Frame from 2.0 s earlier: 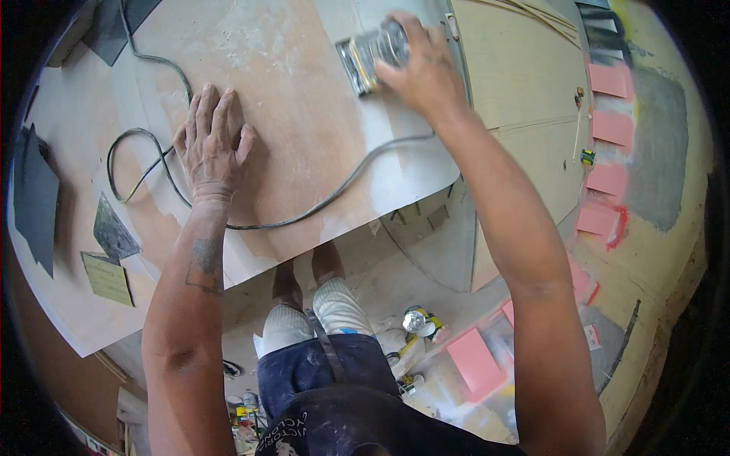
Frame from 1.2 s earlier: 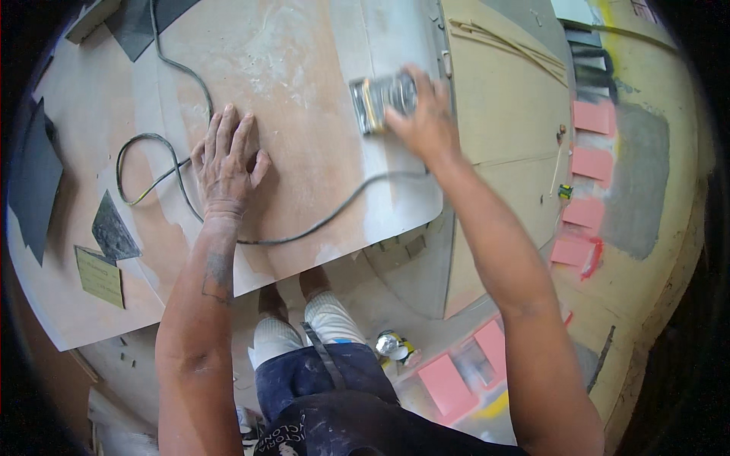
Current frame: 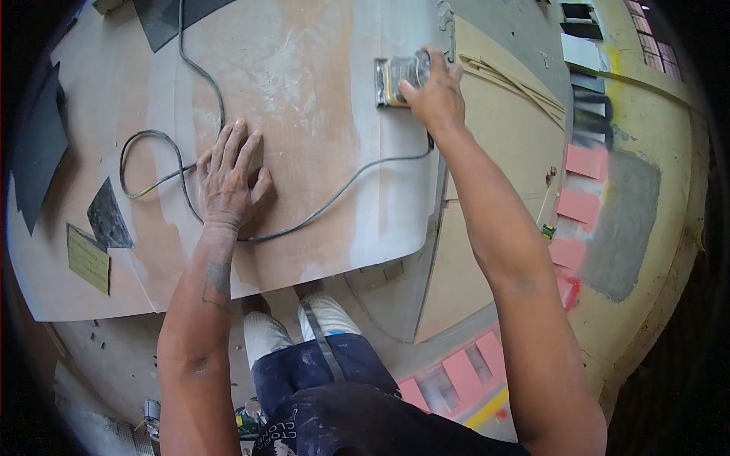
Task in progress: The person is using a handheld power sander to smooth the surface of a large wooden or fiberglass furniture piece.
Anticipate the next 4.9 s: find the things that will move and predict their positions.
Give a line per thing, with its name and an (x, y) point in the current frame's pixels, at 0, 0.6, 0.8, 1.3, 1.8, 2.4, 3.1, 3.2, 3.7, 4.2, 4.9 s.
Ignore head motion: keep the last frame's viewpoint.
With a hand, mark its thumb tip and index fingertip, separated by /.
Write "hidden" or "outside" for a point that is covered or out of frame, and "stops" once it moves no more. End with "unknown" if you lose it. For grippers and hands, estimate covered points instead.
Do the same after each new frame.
corded electric palm sander: (400, 81) (391, 89) (392, 154) (395, 129) (393, 89) (369, 231) (362, 176) (371, 212) (365, 115) (357, 154) (377, 247)
left hand: (257, 172)/(257, 130) (257, 170)/(256, 130) (257, 171)/(256, 131) (258, 169)/(255, 130) (257, 168)/(255, 129) (248, 171)/(244, 133) (235, 171)/(225, 132) (234, 174)/(230, 132) (236, 172)/(228, 132) (236, 176)/(229, 135) (244, 167)/(230, 128)
right hand: (406, 89)/(429, 55) (397, 97)/(423, 61) (396, 157)/(422, 123) (400, 136)/(428, 101) (396, 97)/(422, 62) (363, 257)/(396, 221) (334, 199)/(366, 158) (347, 238)/(380, 198) (341, 129)/(367, 96) (329, 173)/(360, 133) (355, 274)/(389, 243)

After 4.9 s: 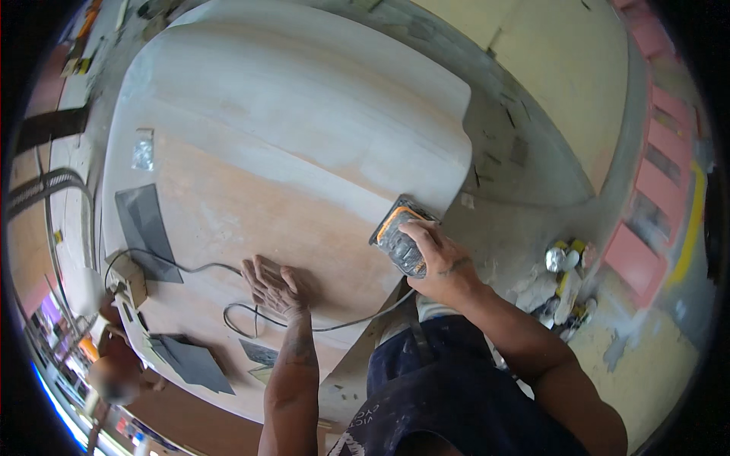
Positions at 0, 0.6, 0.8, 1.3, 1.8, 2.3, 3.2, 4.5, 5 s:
corded electric palm sander: (404, 234) (218, 162) (200, 157) (299, 192) (193, 149) (213, 150) (179, 125) (168, 119) (181, 152)
left hand: (283, 266)/(253, 257) (295, 269)/(265, 258) (298, 270)/(267, 258) (234, 236)/(212, 238) (200, 219)/(179, 229) (200, 220)/(178, 230) (200, 219)/(178, 229) (207, 222)/(183, 232) (208, 221)/(183, 231)
right hand: (410, 268)/(404, 225) (231, 178)/(209, 143) (206, 182)/(183, 148) (308, 232)/(274, 196) (191, 184)/(173, 150) (212, 184)/(189, 150) (162, 162)/(152, 127) (161, 144)/(149, 115) (179, 177)/(162, 149)

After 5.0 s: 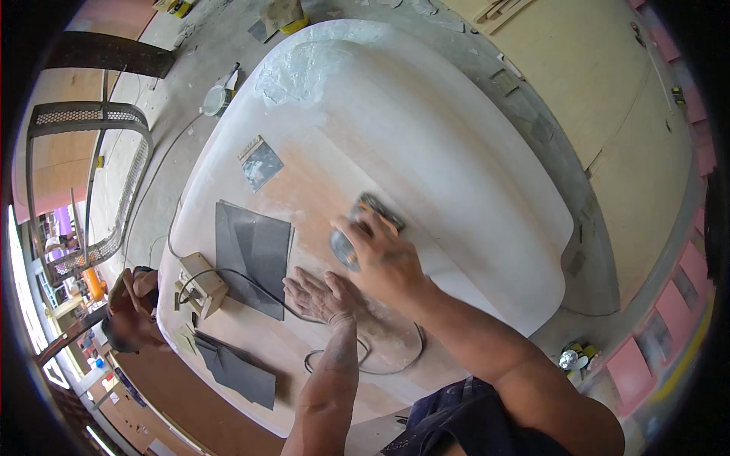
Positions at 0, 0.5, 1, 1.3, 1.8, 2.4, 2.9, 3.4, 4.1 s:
corded electric palm sander: (363, 229) (323, 172) (326, 174) (352, 211) (370, 227) (333, 201) (315, 159) (307, 151) (309, 152)
right hand: (350, 252)/(338, 215) (300, 199)/(291, 155) (307, 204)/(298, 162) (332, 245)/(325, 198) (355, 266)/(362, 211) (317, 233)/(305, 192) (283, 181)/(269, 157) (273, 167)/(261, 144) (279, 176)/(267, 153)

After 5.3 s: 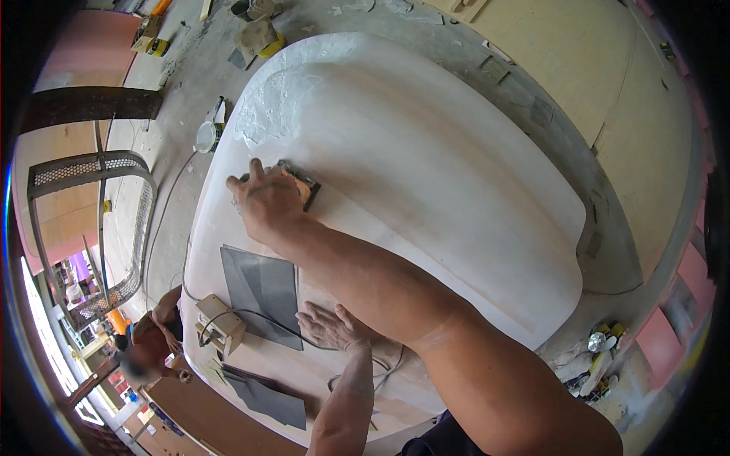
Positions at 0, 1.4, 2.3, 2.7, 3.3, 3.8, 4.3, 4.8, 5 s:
corded electric palm sander: (286, 187) (299, 186) (323, 209) (334, 224) (331, 221) (394, 267) (385, 263) (390, 240) (430, 286)
right hand: (255, 214)/(240, 192) (271, 218)/(256, 192) (286, 233)/(273, 207) (304, 253)/(285, 225) (301, 252)/(287, 224) (370, 302)/(357, 277) (351, 298)/(343, 271) (356, 273)/(346, 248) (412, 315)/(398, 297)

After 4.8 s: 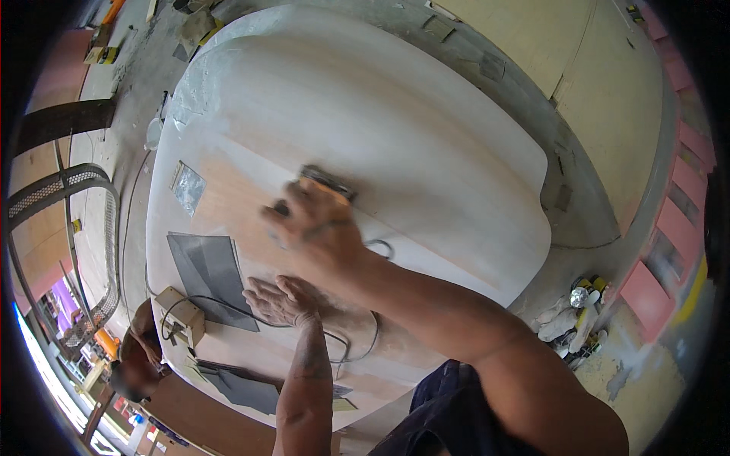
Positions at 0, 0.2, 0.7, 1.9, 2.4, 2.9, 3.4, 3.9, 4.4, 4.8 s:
corded electric palm sander: (317, 196) (368, 241) (272, 176) (349, 248) (432, 284) (365, 247) (502, 298) (430, 216) (527, 278) (548, 208)
left hand: (279, 274)/(248, 280) (280, 273)/(249, 279) (281, 272)/(252, 278) (286, 266)/(253, 271) (285, 263)/(252, 269) (279, 258)/(246, 264) (273, 255)/(241, 262) (341, 239)/(301, 236) (428, 197)/(380, 186) (433, 191)/(379, 183)
right hand: (286, 235)/(271, 210) (353, 276)/(332, 257) (236, 214)/(224, 188) (369, 258)/(337, 235) (452, 298)/(431, 284) (376, 251)/(354, 223) (510, 310)/(508, 295) (438, 217)/(430, 177) (527, 302)/(527, 282) (557, 204)/(553, 177)

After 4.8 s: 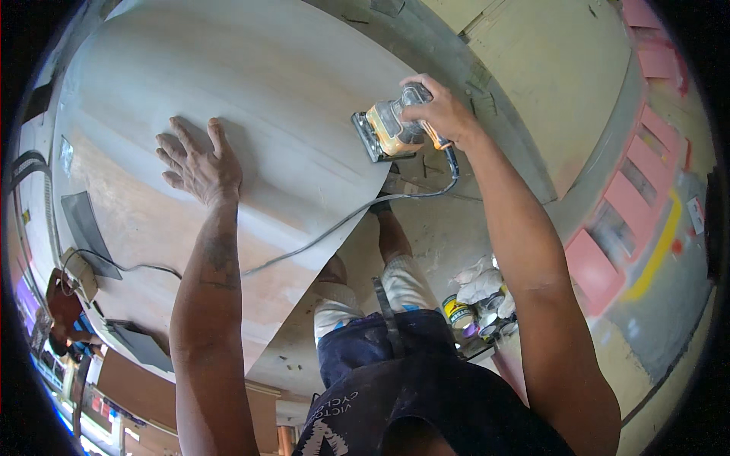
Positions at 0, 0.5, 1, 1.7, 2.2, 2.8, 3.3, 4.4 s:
corded electric palm sander: (392, 128) (343, 212) (390, 137) (327, 135) (324, 185) (315, 171) (202, 136) (341, 111)
left hand: (215, 118)/(169, 120) (209, 117)/(164, 119) (203, 125)/(161, 126) (202, 129)/(159, 132) (208, 128)/(165, 129) (210, 128)/(172, 126) (170, 164)/(148, 157) (165, 148)/(133, 165)
right hand: (402, 120)/(402, 89) (335, 251)/(325, 213) (402, 137)/(386, 99) (341, 145)/(315, 105) (330, 227)/(304, 191) (336, 201)/(308, 161) (219, 147)/(189, 116) (355, 116)/(346, 73)

